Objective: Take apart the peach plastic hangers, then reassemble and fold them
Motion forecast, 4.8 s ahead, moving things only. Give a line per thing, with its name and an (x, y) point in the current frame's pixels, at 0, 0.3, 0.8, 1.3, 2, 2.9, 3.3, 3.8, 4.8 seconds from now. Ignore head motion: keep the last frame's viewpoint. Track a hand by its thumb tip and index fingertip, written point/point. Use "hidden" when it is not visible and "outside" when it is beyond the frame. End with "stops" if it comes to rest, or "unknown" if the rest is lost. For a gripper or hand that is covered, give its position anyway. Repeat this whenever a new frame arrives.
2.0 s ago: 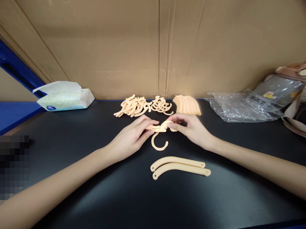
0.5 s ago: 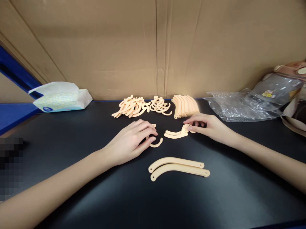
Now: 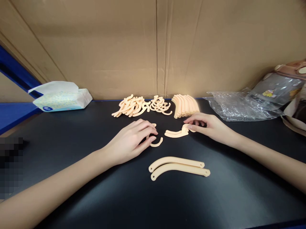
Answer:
peach plastic hanger hook: (154, 145) (149, 142) (152, 127) (147, 120) (165, 143) (166, 129) (170, 126) (175, 131) (182, 122)
left hand: (154, 138)/(157, 136) (155, 145)/(158, 140) (152, 138)/(153, 140) (151, 137)/(152, 139) (166, 165)/(166, 165) (159, 147)/(157, 143) (155, 137)/(161, 135) (158, 140)/(165, 133) (159, 149)/(167, 151)
right hand: (187, 127)/(184, 124) (189, 123)/(185, 120) (189, 123)/(185, 120) (191, 121)/(186, 118) (186, 150)/(174, 137) (180, 144)/(179, 132) (175, 152)/(174, 151) (175, 145)/(172, 151) (180, 137)/(182, 138)

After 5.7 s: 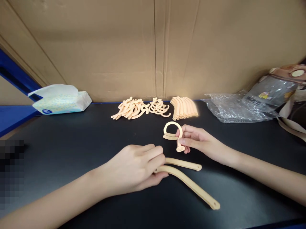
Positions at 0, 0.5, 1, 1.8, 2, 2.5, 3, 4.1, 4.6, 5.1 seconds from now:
peach plastic hanger hook: (178, 126) (178, 126) (178, 126) (184, 125) (183, 124) (163, 127) (163, 127) (180, 129) (186, 124) (184, 124)
long peach hanger arm: (187, 181) (141, 145) (160, 157) (162, 151) (163, 152) (163, 155) (150, 129) (160, 146) (161, 145) (166, 147)
left hand: (166, 170)/(157, 169) (143, 118)/(147, 123) (165, 157)/(167, 159) (164, 156)/(163, 158) (166, 158)/(166, 155) (165, 160)/(162, 161) (154, 138)/(148, 137) (164, 148)/(154, 155) (160, 149)/(154, 157) (163, 153)/(163, 157)
right hand: (177, 141)/(180, 141) (177, 140)/(178, 140) (176, 141)/(177, 138) (178, 139)/(180, 135) (179, 138)/(176, 132) (178, 142)/(178, 138) (176, 144)/(177, 144) (174, 144)/(171, 147) (178, 137)/(179, 137) (181, 133)/(177, 127)

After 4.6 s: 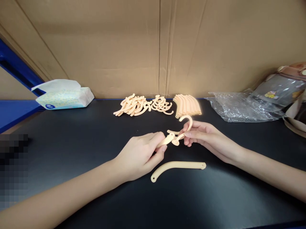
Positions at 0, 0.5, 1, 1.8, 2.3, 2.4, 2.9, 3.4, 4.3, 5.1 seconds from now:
peach plastic hanger hook: (191, 121) (189, 120) (188, 121) (192, 121) (191, 121) (191, 120) (191, 121) (191, 122) (187, 124) (157, 117)
long peach hanger arm: (164, 142) (170, 144) (170, 145) (170, 146) (170, 147) (170, 147) (170, 146) (170, 147) (160, 146) (141, 154)
left hand: (163, 146)/(158, 153) (167, 150)/(167, 153) (169, 149)/(170, 149) (169, 149)/(168, 148) (169, 150)/(168, 147) (169, 149)/(168, 147) (170, 150)/(168, 148) (170, 149)/(168, 147) (163, 146)/(164, 145) (160, 133)/(157, 140)
right hand: (183, 133)/(183, 134) (186, 130)/(181, 123) (186, 130)/(180, 124) (186, 131)/(184, 121) (186, 131)/(182, 113) (186, 131)/(182, 113) (186, 131)/(181, 113) (185, 132)/(180, 115) (183, 137)/(181, 120) (179, 160)/(179, 157)

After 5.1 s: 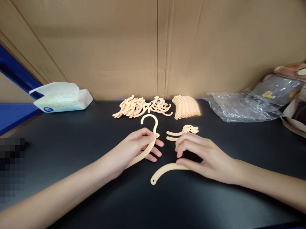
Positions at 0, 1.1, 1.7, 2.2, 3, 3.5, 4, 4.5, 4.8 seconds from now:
peach plastic hanger hook: (156, 120) (160, 121) (166, 127) (167, 129) (167, 132) (171, 131) (176, 133) (174, 135) (173, 134)
long peach hanger arm: (141, 156) (140, 158) (142, 161) (141, 164) (140, 169) (143, 167) (148, 165) (146, 167) (146, 167)
long peach hanger arm: (175, 166) (181, 148) (182, 151) (182, 152) (175, 157) (179, 159) (184, 160) (184, 155) (187, 142)
left hand: (159, 135)/(156, 142) (161, 136)/(161, 141) (164, 141)/(168, 144) (166, 144)/(168, 146) (171, 152)/(166, 155) (169, 153)/(169, 155) (169, 154)/(172, 159) (170, 156)/(170, 159) (170, 154)/(169, 156)
right hand: (178, 162)/(179, 159) (182, 150)/(177, 151) (180, 154)/(178, 155) (178, 155)/(178, 152) (177, 161)/(182, 158) (177, 162)/(186, 161) (177, 163)/(193, 164) (177, 161)/(185, 156) (181, 153)/(181, 150)

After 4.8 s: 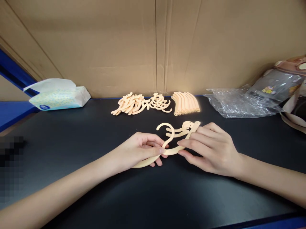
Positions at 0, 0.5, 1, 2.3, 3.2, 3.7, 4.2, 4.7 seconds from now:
peach plastic hanger hook: (173, 130) (172, 130) (169, 134) (169, 141) (191, 147) stops
long peach hanger arm: (145, 163) (146, 164) (156, 165) (171, 152) (196, 155) (198, 154) stops
long peach hanger arm: (187, 138) (179, 131) (175, 133) (173, 135) (191, 139) (196, 138) stops
left hand: (170, 150)/(169, 152) (169, 153)/(170, 156) (170, 167)/(170, 159) (165, 151)/(168, 132) (167, 160)/(179, 153) (170, 162)/(181, 152) (172, 164)/(181, 151) (173, 168)/(183, 157)
right hand: (181, 148)/(181, 145) (180, 147)/(173, 141) (178, 151)/(175, 146) (183, 144)/(178, 144) (198, 139)/(197, 142) (200, 129)/(200, 130) stops

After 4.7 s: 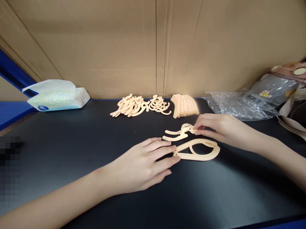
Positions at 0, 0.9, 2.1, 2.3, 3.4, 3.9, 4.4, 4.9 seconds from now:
peach plastic hanger hook: (192, 150) hidden (180, 137) (178, 139) (179, 137) (182, 129) (182, 129) (180, 131)
long peach hanger arm: (197, 157) (197, 157) (182, 156) (182, 160) (178, 155) (179, 146) (178, 147) (178, 151)
long peach hanger arm: (195, 141) (195, 141) (181, 130) (183, 134) (182, 130) (184, 121) (184, 120) (182, 123)
small peach hanger end clip: (180, 137) (179, 159) (162, 137) (164, 140) (151, 153) (154, 142) (162, 146) (161, 153)
left hand: (171, 171)/(181, 160) (171, 158)/(181, 151) (160, 141)/(164, 140) (161, 143)/(164, 142) (161, 144)/(162, 136) (160, 142)/(157, 139) (161, 149)/(156, 156) (167, 155)/(156, 158)
right hand: (197, 131)/(197, 134) (184, 148)/(189, 161) (186, 157)/(184, 157) (188, 154)/(179, 154) (181, 159)/(179, 155) (182, 149)/(177, 144) (181, 149)/(176, 144) (180, 153)/(178, 150)

